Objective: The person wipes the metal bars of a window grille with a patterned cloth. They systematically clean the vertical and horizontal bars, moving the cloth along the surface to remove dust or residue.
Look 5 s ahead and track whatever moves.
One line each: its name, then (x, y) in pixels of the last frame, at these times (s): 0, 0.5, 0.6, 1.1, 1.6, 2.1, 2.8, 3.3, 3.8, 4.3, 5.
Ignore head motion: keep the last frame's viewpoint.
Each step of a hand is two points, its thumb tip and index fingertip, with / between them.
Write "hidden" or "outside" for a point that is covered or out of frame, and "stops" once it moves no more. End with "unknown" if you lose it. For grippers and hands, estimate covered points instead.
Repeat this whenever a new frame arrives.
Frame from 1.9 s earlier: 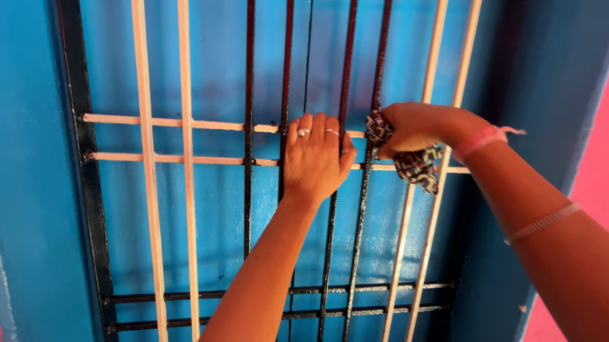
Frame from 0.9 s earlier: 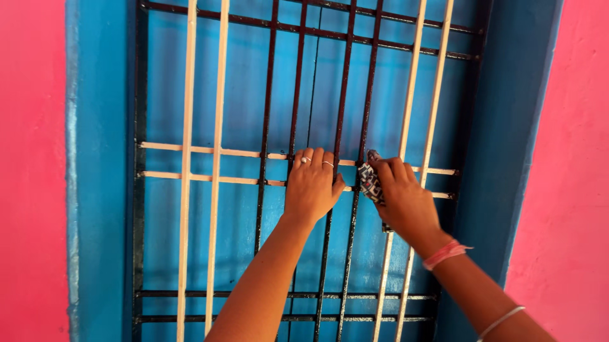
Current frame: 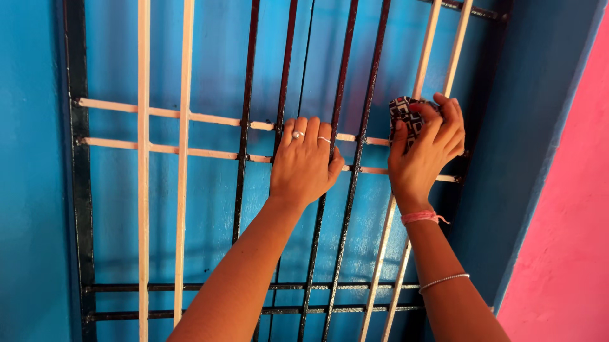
black and white patterned cloth: (407, 116) (422, 84) (424, 53) (434, 11) (416, 58) (409, 129) (394, 192) (402, 157) (388, 141) (351, 21) (344, 11)
right hand: (402, 121)/(416, 107) (402, 106)/(410, 79) (414, 86)/(416, 51) (421, 50)/(422, 15) (408, 91)/(410, 59) (393, 145)/(401, 123) (369, 203)/(395, 182) (384, 156)/(404, 143) (375, 151)/(382, 131) (336, 47)/(336, 18) (336, 25)/(340, 6)

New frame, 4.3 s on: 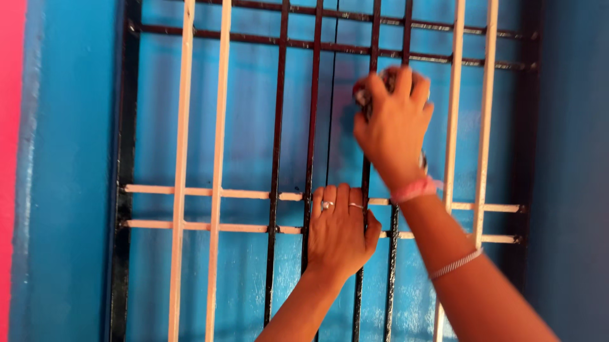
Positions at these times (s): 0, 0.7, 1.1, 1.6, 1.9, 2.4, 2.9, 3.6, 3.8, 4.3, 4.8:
black and white patterned cloth: (377, 89) (369, 81) (384, 109) (369, 140) (371, 168) (376, 59) (372, 116) (368, 132) (367, 153) (366, 170) (375, 198)
right hand: (364, 114)/(362, 89) (362, 94)/(364, 77) (353, 118)/(354, 118) (358, 167)/(356, 146) (369, 198)/(351, 176) (371, 78)/(363, 58) (356, 142)/(357, 126) (347, 144)/(357, 127) (345, 169)/(357, 152) (344, 189)/(357, 174) (356, 223)/(358, 195)

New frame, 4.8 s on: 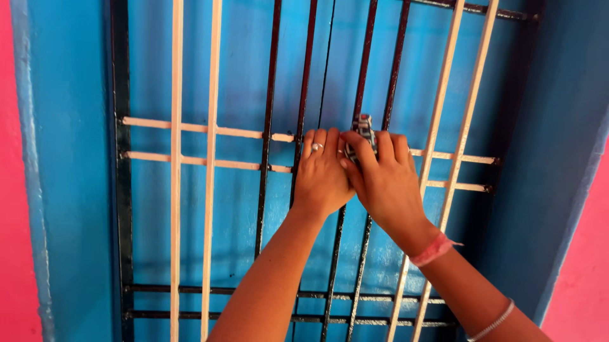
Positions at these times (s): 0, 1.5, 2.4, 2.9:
black and white patterned cloth: (363, 136) (411, 182) (489, 123) (463, 177)
right hand: (343, 160)/(347, 132) (394, 174)/(399, 139) (473, 105)/(494, 71) (458, 190)/(462, 147)

